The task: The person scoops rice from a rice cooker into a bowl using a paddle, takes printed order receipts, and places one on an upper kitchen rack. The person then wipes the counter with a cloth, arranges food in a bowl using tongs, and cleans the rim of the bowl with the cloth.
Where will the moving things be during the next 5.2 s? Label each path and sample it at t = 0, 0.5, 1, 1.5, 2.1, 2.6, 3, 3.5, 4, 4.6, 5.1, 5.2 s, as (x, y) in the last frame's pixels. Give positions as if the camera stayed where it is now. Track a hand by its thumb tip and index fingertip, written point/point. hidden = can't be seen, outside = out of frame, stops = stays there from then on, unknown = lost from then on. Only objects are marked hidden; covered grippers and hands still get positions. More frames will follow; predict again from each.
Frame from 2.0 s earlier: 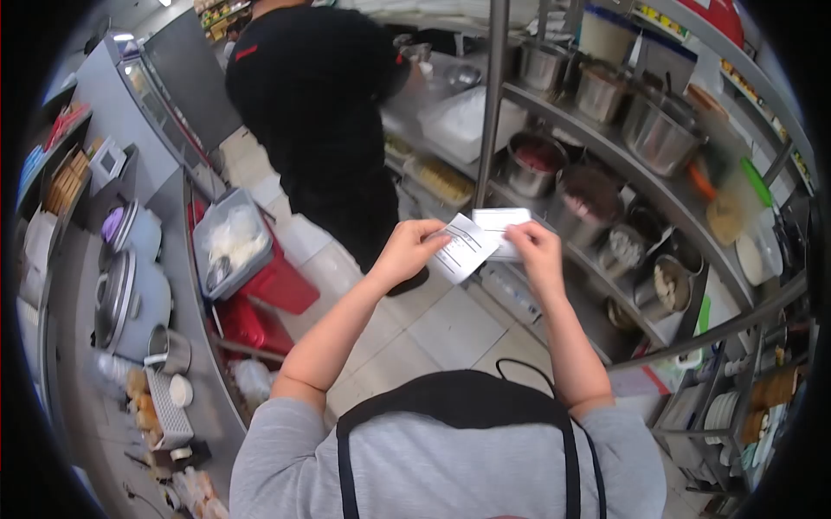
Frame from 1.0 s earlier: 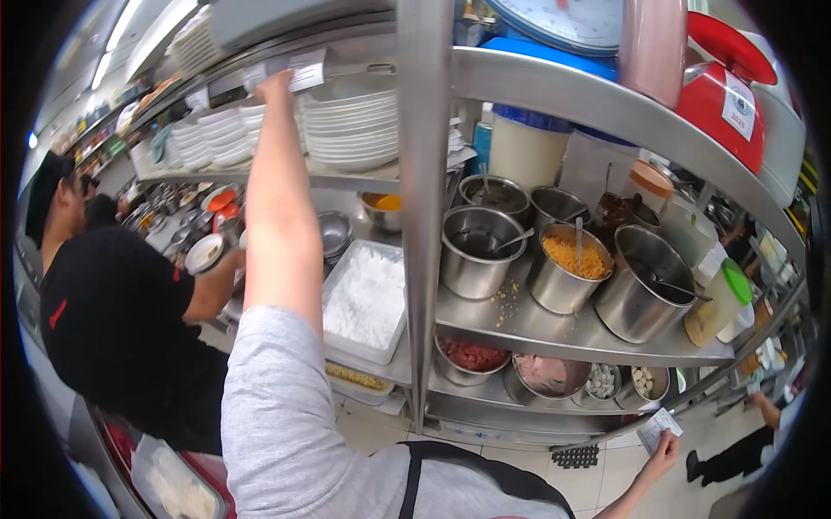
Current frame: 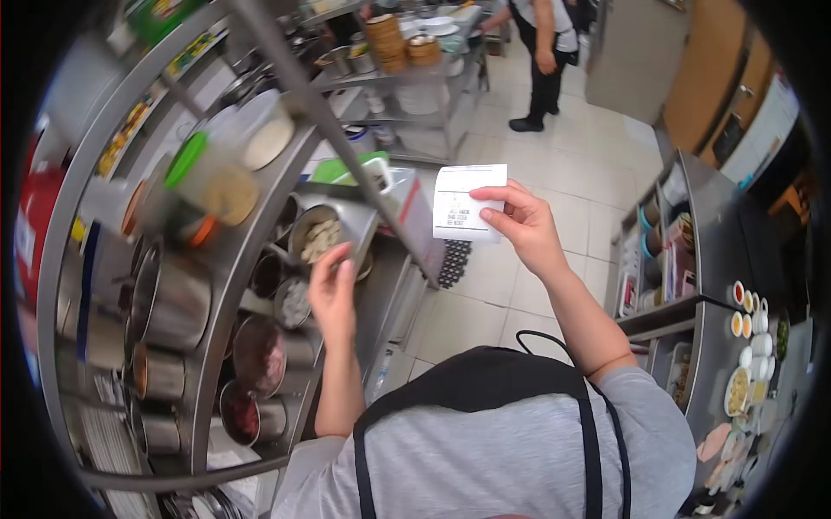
white printed order receipt: (469, 202) (542, 120) (546, 75) (481, 17) outside outside hidden hidden hidden hidden hidden hidden
left hand: (341, 261)/(342, 248) (496, 127)/(504, 134) (533, 71)/(531, 73) (454, 147)/(446, 150) (435, 111)/(433, 117) (491, 123)/(493, 129) (495, 110)/(499, 120) (606, 163)/(609, 164) (612, 213)/(612, 214) (681, 298)/(681, 300) (720, 384)/(718, 387) (719, 396)/(717, 399)
right hand: (484, 212)/(474, 194) (551, 130)/(544, 120) (559, 76)/(551, 69) (490, 17)/(483, 14) outside outside outside (498, 63)/(499, 64) (514, 177)/(516, 181) (682, 326)/(688, 330) (704, 459)/(708, 461) (702, 478)/(704, 480)

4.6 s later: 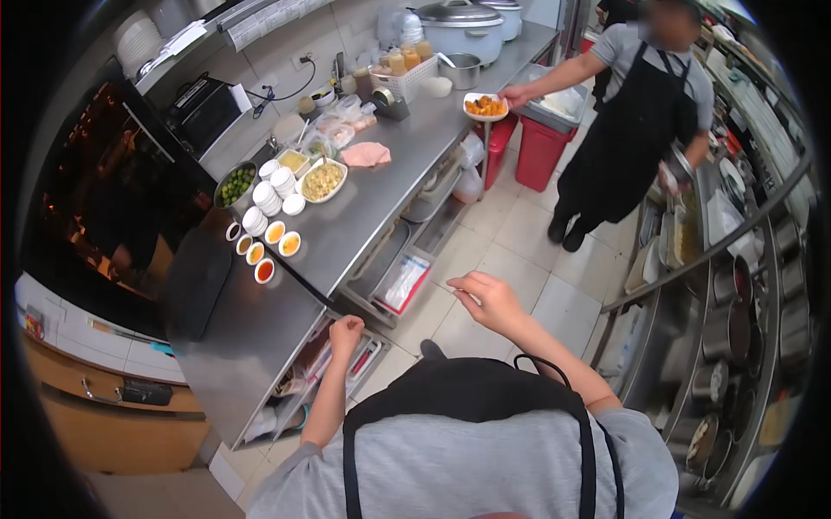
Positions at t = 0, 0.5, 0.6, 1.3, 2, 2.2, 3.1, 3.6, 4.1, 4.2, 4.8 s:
white square bowl of orange glazed food: (486, 106) (486, 106) (486, 106) (382, 78) (343, 94) (342, 87) (339, 69) (347, 62) (352, 68) (357, 68) (379, 96)
pink cleaning cloth: (365, 154) (365, 154) (365, 154) (365, 154) (365, 154) (365, 154) (365, 154) (365, 154) (390, 158) (370, 184) (486, 101)
left hand: (361, 322)/(360, 320) (359, 203)/(360, 202) (363, 192)/(364, 191) (378, 138)/(378, 137) (342, 158)/(341, 157) (341, 153)/(341, 151) (330, 148)/(328, 147) (330, 146)/(328, 143) (334, 148)/(333, 145) (337, 148)/(336, 145) (364, 164)/(365, 162)
right hand: (462, 290)/(457, 282) (434, 139)/(429, 134) (434, 123)/(430, 119) (403, 107)/(400, 110) (327, 113)/(327, 115) (329, 107)/(328, 106) (364, 113)/(364, 114) (355, 103)/(353, 103) (382, 159)/(371, 148) (385, 181)/(366, 167) (479, 86)/(482, 87)

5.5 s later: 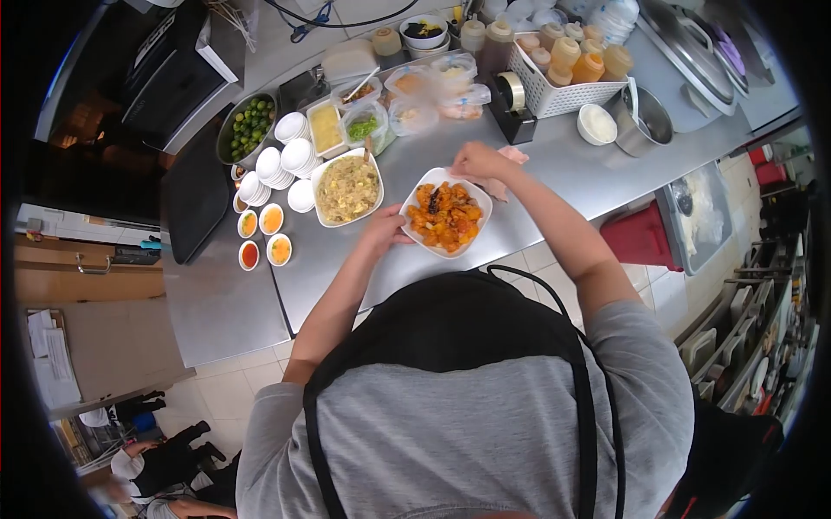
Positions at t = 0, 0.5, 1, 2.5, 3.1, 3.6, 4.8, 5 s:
white square bowl of orange glazed food: (445, 213) (414, 232) (346, 242) (305, 233) (309, 234) (426, 181) (444, 157) (475, 183)
pink cleaning cloth: (504, 169) (482, 137) (461, 150) (565, 182) (345, 310) (451, 201) (483, 188) (460, 112)
left hand: (407, 217)/(416, 205) (373, 247)/(382, 229) (316, 275)/(317, 254) (282, 270)/(283, 251) (287, 276)/(287, 258) (384, 215)/(391, 197) (403, 189)/(402, 158) (423, 205)/(434, 179)
right hand: (453, 168)/(458, 165) (484, 155)/(488, 131) (470, 157)/(460, 138) (575, 177)/(581, 160) (368, 303)/(355, 304) (453, 140)/(424, 136) (499, 144)/(484, 132) (513, 129)/(476, 121)

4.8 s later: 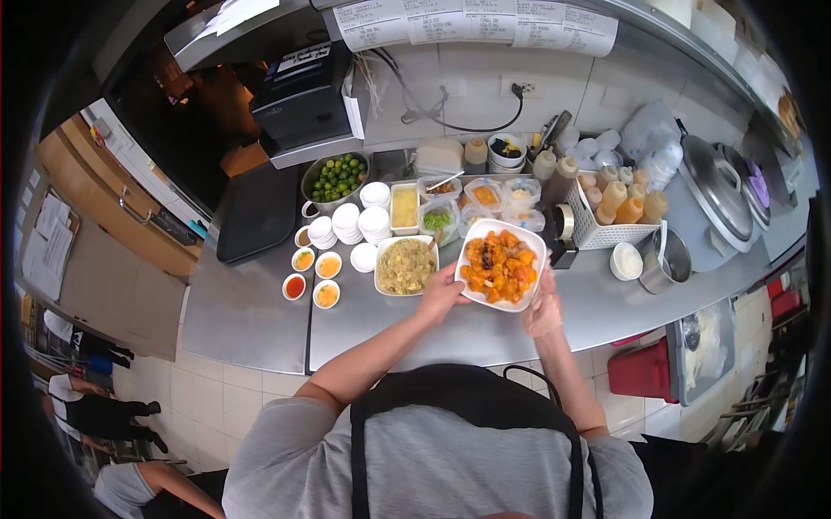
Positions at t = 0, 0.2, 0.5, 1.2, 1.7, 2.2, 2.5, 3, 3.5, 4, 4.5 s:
white square bowl of orange glazed food: (500, 266) (519, 293) (498, 271) (495, 280) (517, 288) (472, 268) stops
pink cleaning cloth: (541, 293) (546, 241) (516, 318) (538, 301) (506, 326) (612, 316) (591, 289) (522, 330) (417, 318) (415, 327) (547, 315)
small white sauce dish: (364, 257) (364, 257) (364, 257) (364, 257) (364, 257) (364, 257) (364, 257) (364, 257) (364, 257) (364, 257) (340, 250)
left hand: (463, 282)/(468, 257) (477, 300)/(489, 281) (465, 287)/(476, 272) (463, 296)/(472, 278) (482, 298)/(491, 288) (454, 291)/(456, 282) (438, 296)/(440, 295) (370, 306)/(374, 303) (319, 319)/(323, 314) (352, 251)/(353, 248) (322, 241)/(326, 233)
right hand: (547, 266)/(538, 254) (561, 256)/(536, 244) (501, 303)/(507, 279) (546, 285)/(536, 274) (505, 298)/(496, 281) (613, 301)/(619, 298) (578, 290)/(599, 279) (522, 340)/(521, 322) (418, 353)/(411, 323) (419, 348)/(410, 328) (539, 319)/(549, 303)

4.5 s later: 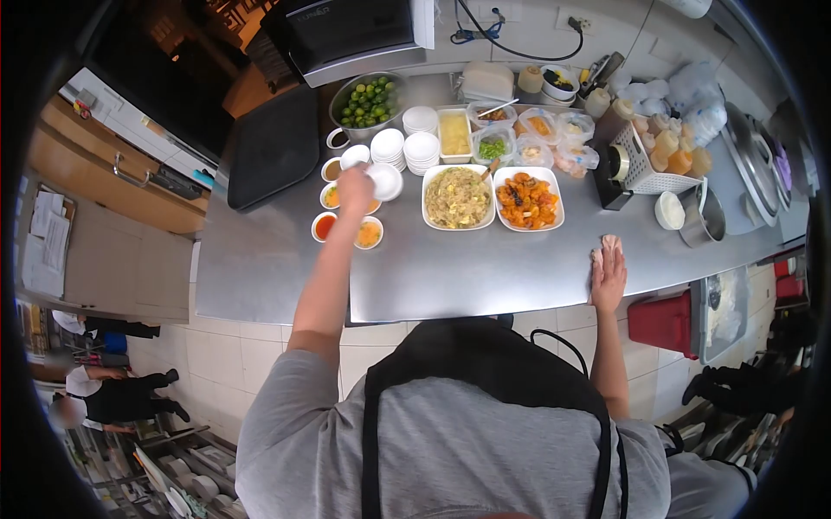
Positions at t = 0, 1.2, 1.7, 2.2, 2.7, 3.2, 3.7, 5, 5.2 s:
white square bowl of orange glazed food: (527, 200) (527, 200) (527, 200) (527, 200) (526, 199) (596, 241) (542, 221) (516, 210) (514, 209)
pink cleaning cloth: (605, 257) (560, 264) (698, 265) (703, 251) (635, 269) (573, 215) (631, 263) (576, 205) (580, 187)
left hand: (363, 171)/(366, 163) (324, 174)/(320, 171) (362, 202)/(355, 200) (448, 234)/(446, 240) (511, 218)/(509, 213) (573, 257)/(573, 241) (525, 240)/(525, 226) (500, 235)/(494, 220) (499, 235)/(494, 220)
right hand: (598, 261)/(607, 245) (558, 282)/(557, 262) (695, 269)/(703, 259) (698, 257)/(704, 250) (640, 265)/(633, 260) (605, 227)/(587, 219) (632, 264)/(628, 249) (581, 203)/(573, 194) (577, 193)/(573, 176)

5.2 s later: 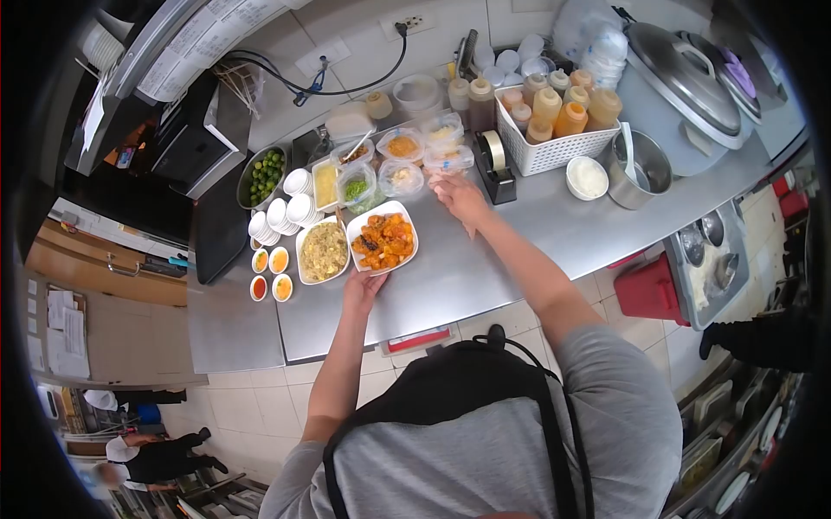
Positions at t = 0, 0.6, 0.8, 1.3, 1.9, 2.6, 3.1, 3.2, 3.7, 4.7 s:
pink cleaning cloth: (448, 195) (472, 296) (600, 239) (550, 204) (557, 199) (537, 194) (570, 213) (616, 234) (482, 269) (574, 248)
left hand: (369, 267)/(369, 254) (371, 267)/(368, 256) (369, 267)/(368, 259) (363, 268)/(370, 265) (364, 287)/(370, 282) (364, 289)/(370, 283) (381, 285)/(387, 282) (399, 283)/(406, 281) (501, 196)/(480, 175) (492, 227)/(483, 216)
right hand: (444, 202)/(439, 185) (483, 306)/(472, 295) (597, 244)/(597, 233) (551, 200)/(546, 188) (555, 202)/(554, 198) (518, 189)/(518, 179) (571, 220)/(571, 204) (616, 238)/(618, 224) (494, 286)/(491, 263) (576, 251)/(577, 240)

